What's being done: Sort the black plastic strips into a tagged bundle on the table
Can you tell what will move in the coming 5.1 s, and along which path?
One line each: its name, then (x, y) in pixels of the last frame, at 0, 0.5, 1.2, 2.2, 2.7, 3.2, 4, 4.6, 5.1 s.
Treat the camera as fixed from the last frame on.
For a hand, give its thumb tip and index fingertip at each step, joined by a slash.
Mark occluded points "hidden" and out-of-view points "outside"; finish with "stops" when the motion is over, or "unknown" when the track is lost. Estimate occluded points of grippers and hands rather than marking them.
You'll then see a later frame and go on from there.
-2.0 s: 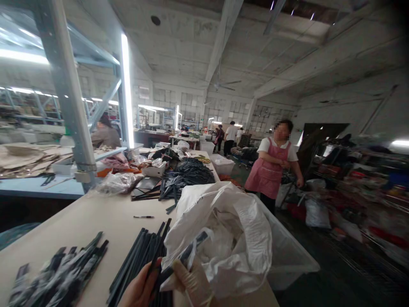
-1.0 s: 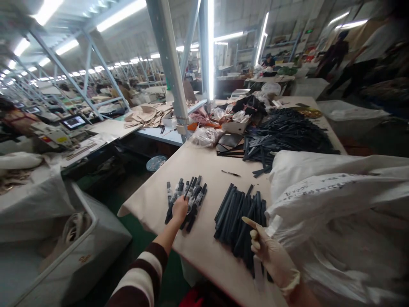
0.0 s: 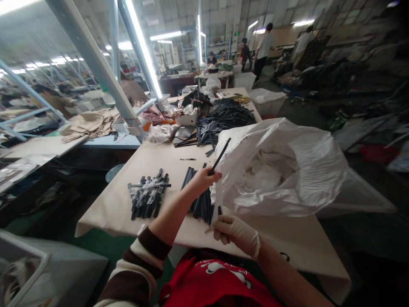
black strip bundle with white tag: (218, 160) (222, 170) (219, 184) (213, 188) (171, 179) (159, 171) hidden hidden hidden
bunch of white tag strips: hidden hidden hidden hidden hidden (271, 176) (290, 203) (267, 194) (256, 197)
left hand: (222, 175)/(217, 179) (227, 181)/(225, 189) (219, 196)/(219, 202) (202, 197)/(202, 205) (169, 186)/(169, 192) (171, 175)/(169, 176) unknown
right hand: (213, 223)/(208, 230) (233, 196)/(231, 200) (239, 182)/(237, 190) (218, 179)/(204, 180) (203, 175)/(199, 177) (262, 174)/(269, 175) (285, 206)/(281, 198) (267, 182)/(258, 188) (258, 180)/(249, 182)

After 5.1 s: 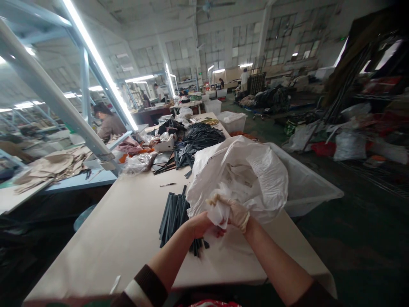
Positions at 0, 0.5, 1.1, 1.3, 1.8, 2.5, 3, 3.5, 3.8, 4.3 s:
bunch of white tag strips: (219, 213) (206, 213) (197, 223) (195, 225) (181, 222) (186, 220) (206, 224) (211, 232) (199, 226) hidden
black strip bundle with white tag: hidden hidden hidden hidden hidden hidden (188, 225) (187, 245) (189, 234) (192, 220)
bunch of black plastic strips: hidden hidden hidden hidden (162, 213) (156, 217) (169, 232) (165, 244) (176, 223) (177, 229)
left hand: (227, 221)/(227, 225) (208, 215)/(205, 213) (193, 197)/(193, 197) (187, 193)/(188, 194) (166, 206)/(163, 205) (161, 217)/(160, 220) (172, 246)/(169, 252) (170, 259)/(167, 265) (189, 231)/(185, 236) (183, 240)/(181, 242)
right hand: (218, 197)/(212, 200) (204, 196)/(203, 194) (189, 208)/(190, 208) (185, 206)/(184, 212) (179, 204)/(180, 209) (188, 198)/(191, 204) (203, 202)/(203, 203) (202, 214)/(202, 209) (187, 225)/(187, 225) unknown

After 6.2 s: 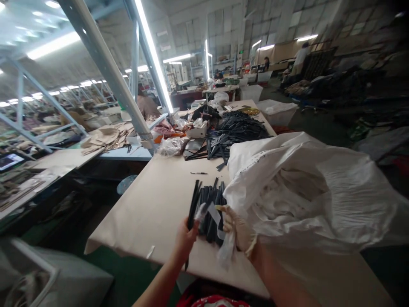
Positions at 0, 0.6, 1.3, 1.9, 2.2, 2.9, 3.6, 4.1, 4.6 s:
bunch of white tag strips: (226, 239) (225, 224) (167, 198) (190, 213) (188, 219) (240, 248) outside (277, 253) (217, 225)
black strip bundle with white tag: (200, 215) (165, 221) (159, 203) (154, 215) stops
black strip bundle with white tag: hidden hidden hidden hidden hidden (220, 233) (246, 233) (234, 221) (200, 221)
bunch of black plastic strips: (192, 211) (161, 204) (145, 199) (148, 196) (176, 201) (203, 242) (259, 264) (227, 236) (194, 214)
left hand: (197, 219)/(196, 225) (161, 213)/(161, 215) (151, 201)/(151, 205) (155, 201)/(154, 203) (181, 210)/(182, 212) (210, 263)/(208, 257) (257, 290)/(248, 272) (240, 250)/(232, 254) (197, 220)/(195, 229)
right hand: (225, 208)/(218, 209) (222, 206)/(220, 203) (168, 205)/(166, 202) (182, 211)/(186, 215) (177, 220)/(181, 224) (237, 213)/(236, 218) (281, 266)/(278, 267) (270, 217)/(257, 223) (212, 204)/(209, 211)

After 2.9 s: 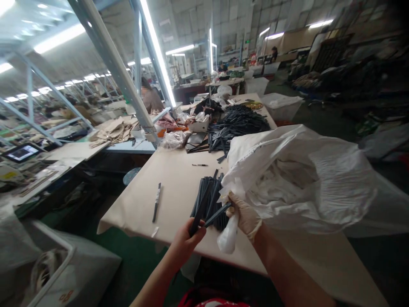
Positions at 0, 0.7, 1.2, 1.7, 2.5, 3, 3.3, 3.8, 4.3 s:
bunch of white tag strips: (229, 220) (275, 263) (259, 221) (212, 204) (221, 211) (260, 234) (275, 246) (279, 258) (286, 247)
black strip bundle with white tag: (216, 215) (237, 212) (228, 205) (199, 208) (161, 202) stops
bunch of black plastic strips: (199, 215) (243, 229) (219, 210) (193, 196) (210, 170) (234, 164) (259, 189) (258, 177) hidden
left hand: (204, 229)/(203, 227) (239, 246)/(234, 235) (229, 220)/(223, 225) (195, 201)/(193, 209) (213, 183)/(210, 185) (240, 180)/(236, 183) (261, 211)/(254, 211) (257, 197)/(253, 199) (261, 253)/(257, 257)
right hand: (229, 192)/(228, 197) (258, 226)/(258, 230) (254, 192)/(245, 199) (208, 187)/(206, 194) (212, 200)/(211, 204) (253, 215)/(244, 219) (267, 224)/(257, 226) (269, 271)/(258, 263) (294, 209)/(284, 213)

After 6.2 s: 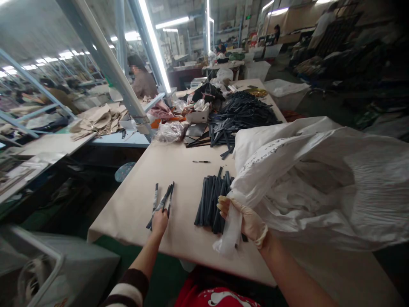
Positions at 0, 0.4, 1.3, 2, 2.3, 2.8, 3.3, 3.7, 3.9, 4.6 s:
bunch of white tag strips: (231, 227) (228, 218) outside outside outside outside (259, 278) (224, 246) (222, 217) (235, 235)
black strip bundle with white tag: hidden (232, 203) (271, 263) (279, 268) (276, 269) (282, 231) (243, 238) (212, 227) (188, 209) (171, 212)
left hand: (166, 207)/(169, 212) (226, 214)/(223, 213) outside outside outside outside/(280, 274) (262, 282)/(258, 295) (213, 235)/(214, 244) (187, 212)/(188, 221) (226, 211)/(225, 218)
right hand: (231, 199)/(225, 197) (227, 201)/(226, 200) (352, 263)/(340, 259) (398, 297)/(373, 293) outside/(370, 305) outside/(315, 300) unknown

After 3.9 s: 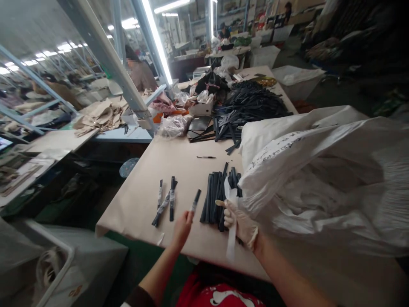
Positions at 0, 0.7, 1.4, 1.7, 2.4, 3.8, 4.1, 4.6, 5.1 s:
bunch of white tag strips: (231, 218) (247, 240) outside (303, 276) (288, 218) outside outside outside (233, 243)
black strip bundle with white tag: (194, 207) (176, 209) stops
black strip bundle with white tag: hidden hidden hidden hidden hidden hidden hidden outside (173, 214)
bunch of black plastic strips: hidden hidden hidden hidden hidden outside outside (253, 293) (171, 203)
left hand: (193, 212)/(194, 220) (237, 213)/(235, 220) (329, 266)/(318, 270) (267, 214)/(264, 217) unknown
right hand: (223, 206)/(219, 207) (240, 242)/(237, 237) (348, 282)/(315, 264) (299, 290)/(288, 281) (283, 200)/(283, 211) outside outside (308, 293)/(299, 299) (226, 222)/(220, 218)

